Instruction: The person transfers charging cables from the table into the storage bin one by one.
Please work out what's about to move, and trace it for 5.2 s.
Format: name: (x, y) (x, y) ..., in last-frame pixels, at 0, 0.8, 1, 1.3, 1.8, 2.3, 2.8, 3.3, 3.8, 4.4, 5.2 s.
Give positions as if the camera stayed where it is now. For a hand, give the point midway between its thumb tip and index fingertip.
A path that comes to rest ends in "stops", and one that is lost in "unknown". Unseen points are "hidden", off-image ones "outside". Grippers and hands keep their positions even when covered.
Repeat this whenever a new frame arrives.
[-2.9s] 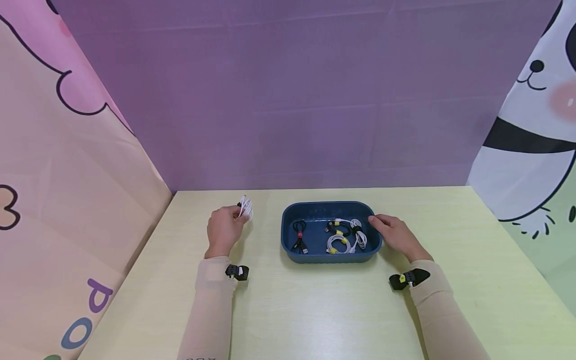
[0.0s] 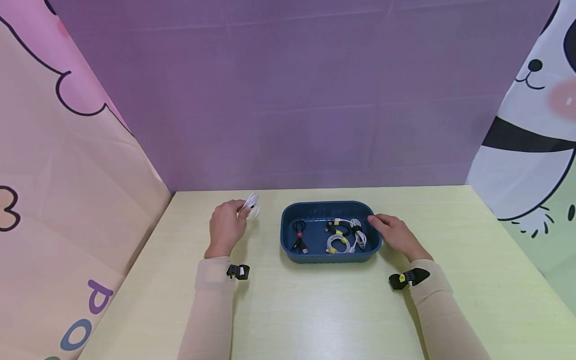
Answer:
coiled white charging cable with black tie: (251, 206) (253, 204) (254, 204) (254, 204) (255, 203) (256, 202) (258, 202) (259, 202) (261, 201) (263, 200) (268, 200)
left hand: (242, 206) (243, 204) (244, 204) (244, 204) (244, 202) (245, 201) (246, 201) (248, 202) (251, 201) (252, 202) (257, 202)

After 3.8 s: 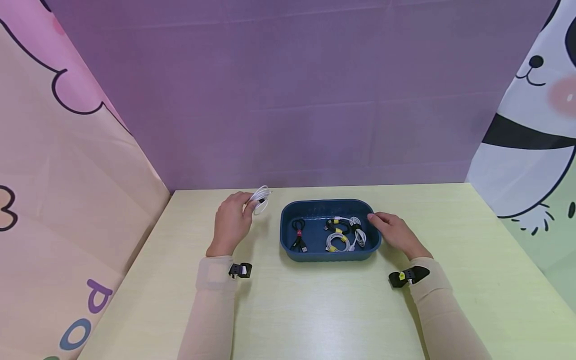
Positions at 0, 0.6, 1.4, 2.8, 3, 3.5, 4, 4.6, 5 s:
coiled white charging cable with black tie: (260, 200) (262, 198) (267, 199) (274, 199) (276, 200) (279, 200) (282, 201) (287, 203) (292, 206)
left hand: (250, 200) (252, 200) (256, 200) (264, 200) (265, 200) (268, 201) (270, 201) (276, 203) (280, 205)

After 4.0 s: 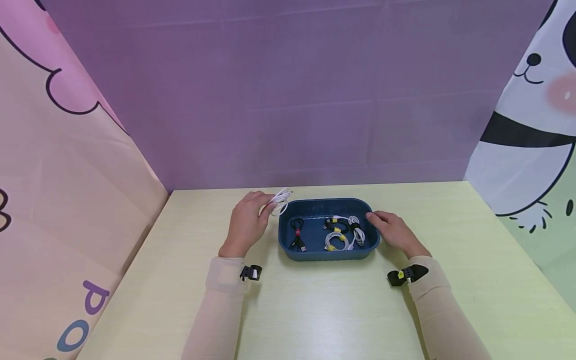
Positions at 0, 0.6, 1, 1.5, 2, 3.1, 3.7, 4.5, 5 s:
coiled white charging cable with black tie: (281, 201) (286, 203) (290, 205) (297, 209) (304, 213) (314, 222) (317, 226) stops
left hand: (269, 201) (275, 203) (279, 204) (286, 208) (292, 212) (303, 221) (306, 224) stops

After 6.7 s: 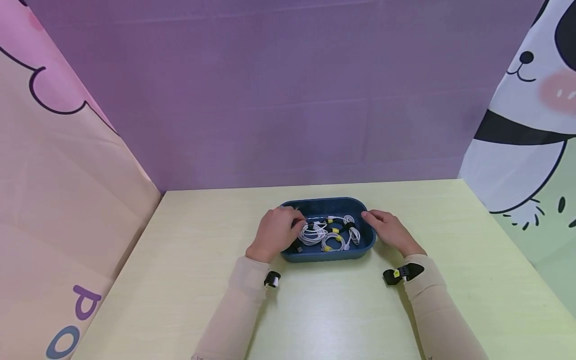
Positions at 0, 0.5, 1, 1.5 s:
left hand: (296, 221) (269, 214) (268, 223) (268, 223)

